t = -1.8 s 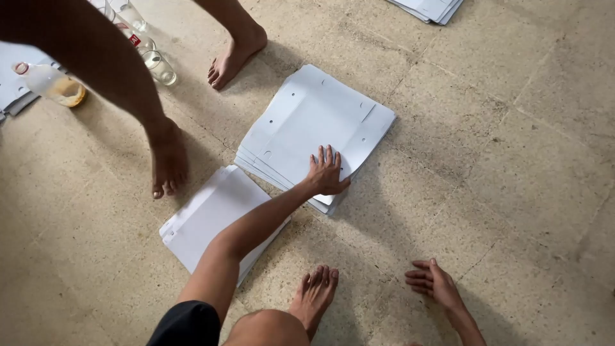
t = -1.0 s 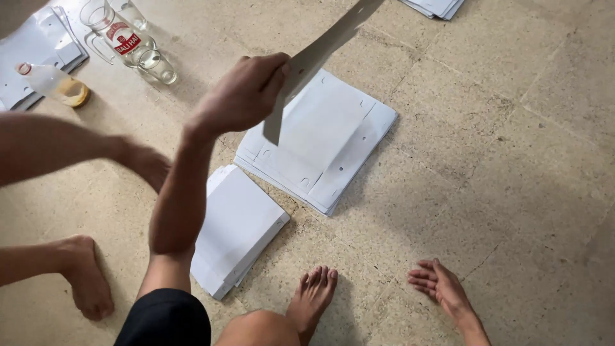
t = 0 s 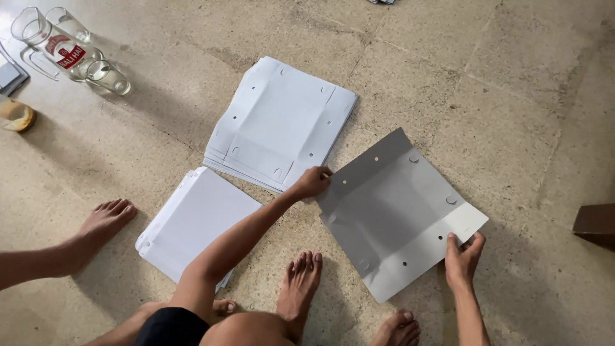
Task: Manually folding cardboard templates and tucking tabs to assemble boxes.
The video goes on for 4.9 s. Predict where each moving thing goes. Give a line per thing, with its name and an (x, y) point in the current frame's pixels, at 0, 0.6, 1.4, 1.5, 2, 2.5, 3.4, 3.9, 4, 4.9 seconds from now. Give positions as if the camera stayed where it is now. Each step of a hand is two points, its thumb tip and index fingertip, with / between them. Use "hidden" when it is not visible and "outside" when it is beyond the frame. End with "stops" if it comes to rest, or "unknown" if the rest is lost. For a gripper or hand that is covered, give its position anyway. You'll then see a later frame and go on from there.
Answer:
white and grey cardboard box template: (401, 214) (391, 207) (396, 211) (395, 212) (392, 212) (385, 215) (389, 212) stops
left hand: (327, 180)/(333, 178) (351, 165)/(344, 142) (360, 168)/(357, 142) (360, 168)/(358, 141) (362, 168)/(358, 142) (357, 170)/(361, 146) (356, 164)/(363, 150) (359, 170)/(365, 157) (358, 167)/(365, 155) (357, 163)/(365, 155)
right hand: (452, 239)/(469, 232) (442, 264)/(445, 264) (434, 278)/(447, 269) (430, 279)/(441, 272) (430, 279)/(442, 261) (424, 282)/(435, 260) (426, 280)/(439, 269) (430, 282)/(447, 262) (429, 280)/(445, 261) (428, 278)/(441, 266)

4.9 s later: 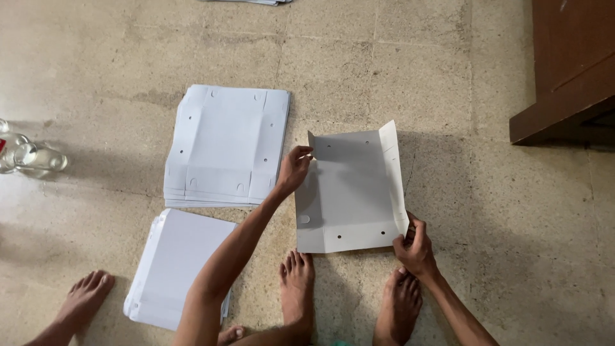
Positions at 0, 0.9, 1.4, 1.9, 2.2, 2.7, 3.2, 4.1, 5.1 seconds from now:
left hand: (307, 158)/(313, 148) (307, 161)/(313, 153) (306, 161)/(311, 152) (345, 203)/(349, 187) (359, 214)/(362, 188) (361, 214)/(360, 196) (383, 224)/(383, 219) (388, 222)/(386, 222) (388, 221)/(384, 222)
right hand: (401, 237)/(409, 222) (400, 235)/(406, 218) (399, 238)/(405, 221) (402, 234)/(407, 232) (396, 240)/(400, 242) (398, 204)/(403, 213) (398, 201)/(405, 212) (398, 279)/(407, 268) (397, 275)/(407, 268)

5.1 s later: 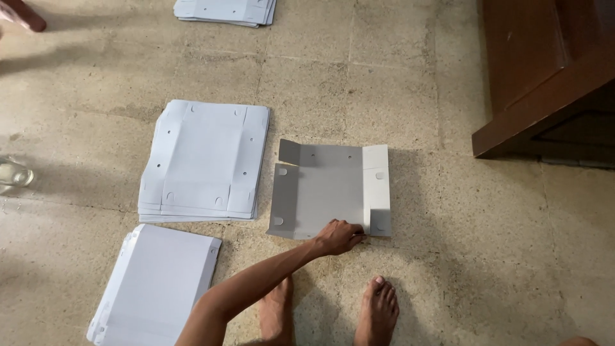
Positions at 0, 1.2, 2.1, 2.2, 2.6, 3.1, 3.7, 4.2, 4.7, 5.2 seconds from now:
right hand: (372, 290)/(381, 282) (371, 292)/(381, 282) (370, 291)/(378, 283) (370, 294)/(378, 284) (376, 284)/(381, 283) (373, 291)/(382, 281) (378, 283)/(382, 282) (378, 280)/(382, 284) (377, 282)/(383, 283) (374, 228)/(385, 220)

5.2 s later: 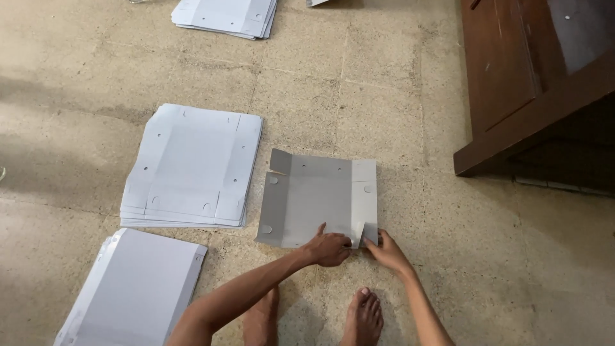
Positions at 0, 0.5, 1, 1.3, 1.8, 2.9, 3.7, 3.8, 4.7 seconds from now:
left hand: (346, 253)/(346, 248) (355, 247)/(347, 244) (352, 234)/(349, 235) (353, 233)/(351, 230) (352, 235)/(353, 231) (353, 237)/(352, 235) (351, 237)/(355, 229) (352, 235)/(354, 229) (324, 209)/(321, 194)
right hand: (363, 240)/(374, 233) (366, 234)/(368, 234) (360, 232)/(358, 239) (359, 232)/(356, 237) (357, 231)/(354, 234) (359, 231)/(355, 237) (358, 233)/(355, 237) (360, 233)/(359, 236) (382, 220)/(381, 233)

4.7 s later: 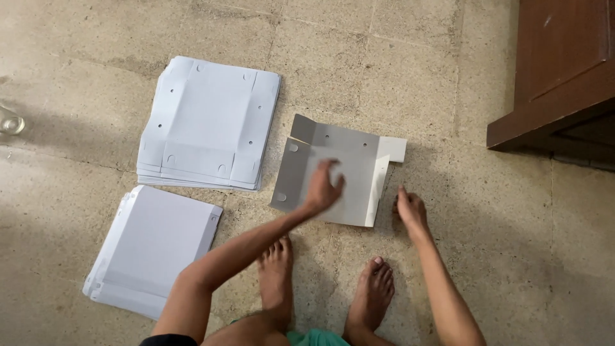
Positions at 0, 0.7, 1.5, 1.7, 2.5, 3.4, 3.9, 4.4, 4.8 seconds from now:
white and grey cardboard box template: (336, 177) (336, 177) (334, 176) (336, 175) (334, 188) (337, 190) (337, 194) (330, 199) (327, 198)
left hand: (340, 177)/(337, 160) (305, 134)/(304, 135) (317, 142)/(312, 138) (318, 141)/(312, 138) (305, 146)/(304, 149) (308, 152)/(310, 140) (312, 152)/(313, 149) (380, 174)/(373, 171) (365, 175)/(364, 179)
right hand: (400, 190)/(398, 203) (393, 143)/(395, 142) (386, 137)/(387, 132) (383, 136)/(386, 131) (378, 166)/(379, 167) (378, 172)/(378, 166) (375, 177)/(375, 172) (373, 180)/(373, 174) (379, 182)/(375, 179)

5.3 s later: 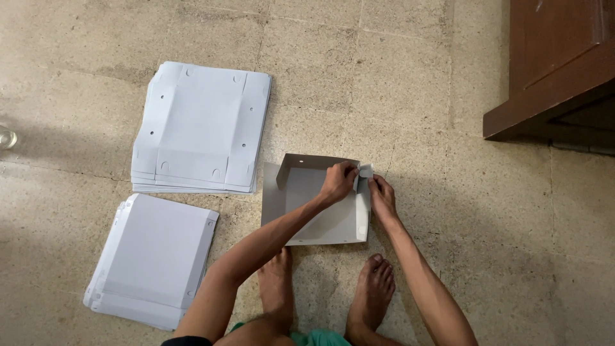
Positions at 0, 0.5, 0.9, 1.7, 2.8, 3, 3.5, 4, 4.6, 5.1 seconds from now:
white and grey cardboard box template: (320, 202) (317, 200) (314, 200) (313, 200) (311, 195) (320, 204) (334, 208) (336, 215) stops
left hand: (356, 172)/(358, 173) (358, 175)/(358, 175) (358, 178)/(358, 178) (359, 179)/(358, 180) (366, 198)/(368, 187) (371, 224)/(375, 215) (348, 209)/(350, 202) (294, 176)/(292, 171) (285, 169)/(286, 165) (282, 177)/(285, 172)
right hand: (370, 177)/(365, 175) (366, 176)/(360, 180) (364, 179)/(362, 185) (364, 179)/(364, 186) (385, 169)/(377, 179) (387, 167)/(388, 167) (364, 171)/(360, 160) (355, 173)/(355, 176) (353, 176)/(353, 180) (351, 177)/(353, 181)

